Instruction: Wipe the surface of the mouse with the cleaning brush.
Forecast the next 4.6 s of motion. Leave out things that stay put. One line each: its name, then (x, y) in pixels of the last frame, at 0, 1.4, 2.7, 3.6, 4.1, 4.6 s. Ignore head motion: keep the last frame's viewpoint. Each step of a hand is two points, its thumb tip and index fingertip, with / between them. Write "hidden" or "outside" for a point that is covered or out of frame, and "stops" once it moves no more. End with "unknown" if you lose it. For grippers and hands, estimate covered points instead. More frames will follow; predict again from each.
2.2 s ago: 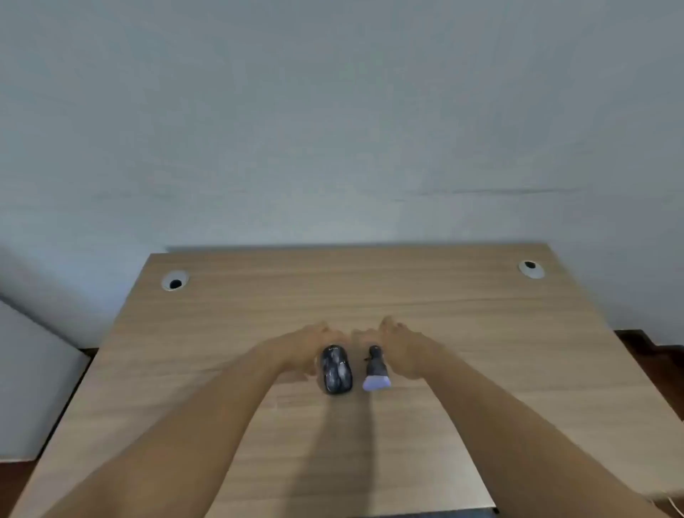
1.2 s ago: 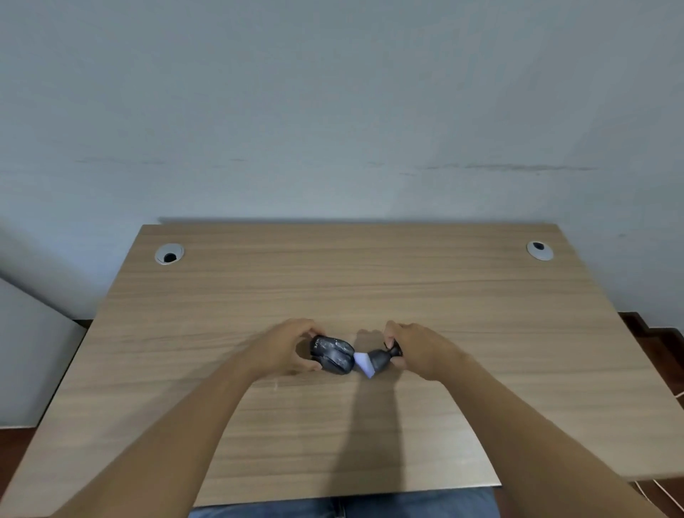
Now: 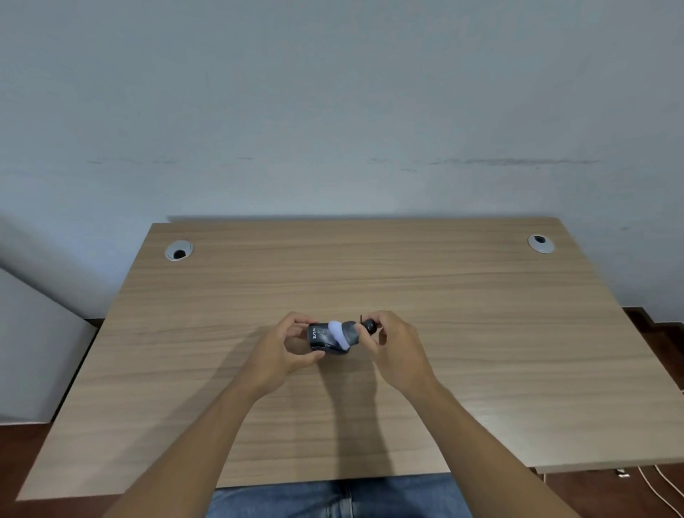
black computer mouse: (327, 337) (323, 334) (331, 335) (339, 335) (332, 331) (330, 323)
black cleaning brush with lavender bristles: (352, 332) (369, 333) (356, 319) (351, 320) (355, 324) (371, 324)
left hand: (322, 356)/(315, 327) (318, 353)/(308, 327) (325, 354)/(319, 323) (334, 349)/(327, 319) (331, 350)/(319, 324) (331, 348)/(321, 313)
right hand: (362, 329)/(365, 330) (381, 325)/(384, 334) (368, 311)/(371, 316) (364, 309)/(375, 326) (364, 313)/(383, 331) (379, 312)/(383, 331)

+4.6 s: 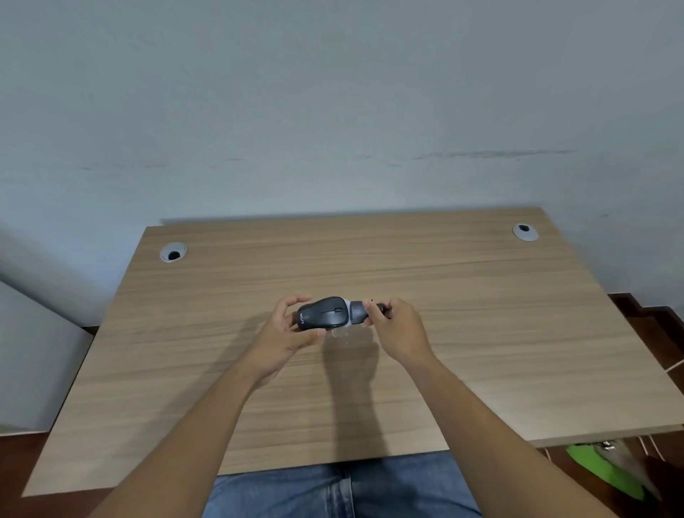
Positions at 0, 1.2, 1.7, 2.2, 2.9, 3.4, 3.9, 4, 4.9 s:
black computer mouse: (323, 313) (323, 322) (321, 321) (328, 328) (326, 327) (329, 328) (326, 309) stops
black cleaning brush with lavender bristles: (362, 312) (337, 305) (337, 308) (354, 306) (350, 310) (341, 313) (366, 300) stops
left hand: (324, 337)/(313, 304) (329, 333)/(298, 305) (330, 335)/(301, 310) (326, 339)/(298, 314) (323, 337)/(302, 315) (324, 336)/(301, 314) (322, 314)/(318, 312) (322, 306)/(327, 312) (328, 307)/(330, 309)
right hand: (369, 300)/(374, 318) (345, 294)/(357, 304) (344, 295)/(355, 305) (358, 294)/(366, 301) (353, 299)/(363, 306) (348, 301)/(358, 309) (376, 290)/(380, 309) (371, 290)/(376, 305) (373, 286)/(383, 304)

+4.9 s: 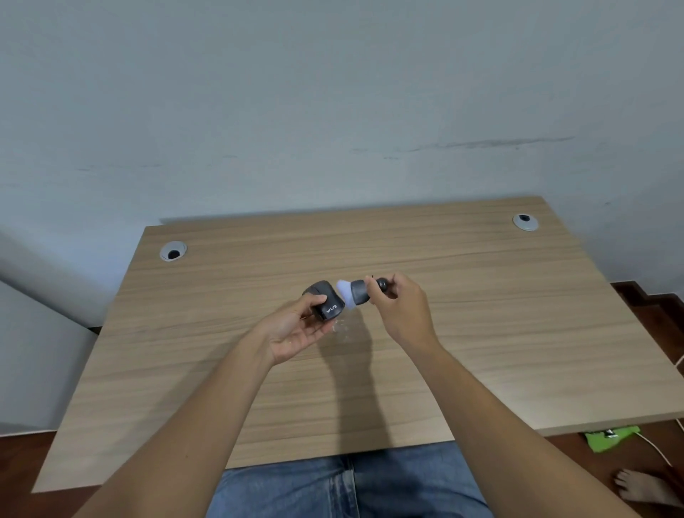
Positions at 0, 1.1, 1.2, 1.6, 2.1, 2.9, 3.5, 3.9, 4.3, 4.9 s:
black computer mouse: (324, 301) (317, 300) (319, 303) (319, 307) (323, 319) (334, 309) (330, 305) (322, 304) stops
black cleaning brush with lavender bristles: (361, 290) (363, 287) (356, 288) (350, 297) (351, 296) (354, 287) (339, 300) (336, 302) (331, 298) (349, 289)
left hand: (326, 302)/(328, 304) (323, 300)/(321, 302) (324, 297)/(323, 298) (325, 292)/(325, 301) (331, 297)/(338, 304) (337, 318)/(326, 292) (333, 323)/(323, 292) (328, 321)/(315, 292) (323, 318)/(311, 291) (321, 321)/(315, 286)
right hand: (370, 280)/(381, 297) (373, 277)/(378, 292) (366, 278)/(372, 293) (359, 285)/(365, 296) (359, 283)/(365, 298) (362, 275)/(373, 292) (345, 287)/(362, 301) (343, 290)/(357, 303) (339, 290)/(349, 300) (352, 280)/(362, 288)

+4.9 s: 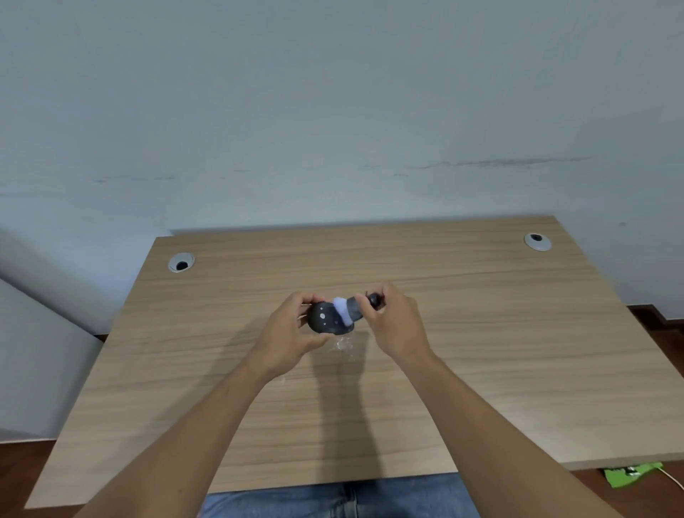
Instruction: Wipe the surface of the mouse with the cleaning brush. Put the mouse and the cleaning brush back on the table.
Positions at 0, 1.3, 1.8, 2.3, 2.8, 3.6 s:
black computer mouse: (330, 318) (328, 316) (321, 315) (320, 313) (320, 318) (327, 336)
black cleaning brush with lavender bristles: (357, 307) (358, 313) (357, 315) (342, 303) (355, 310) (381, 347)
left hand: (327, 338)/(323, 302) (330, 333)/(323, 299) (326, 334)/(316, 302) (326, 324)/(322, 304) (324, 330)/(326, 311) (318, 364)/(330, 330)
right hand: (360, 297)/(370, 306) (362, 301)/(373, 313) (363, 304)/(370, 315) (348, 291)/(357, 301) (360, 299)/(370, 312) (377, 332)/(390, 340)

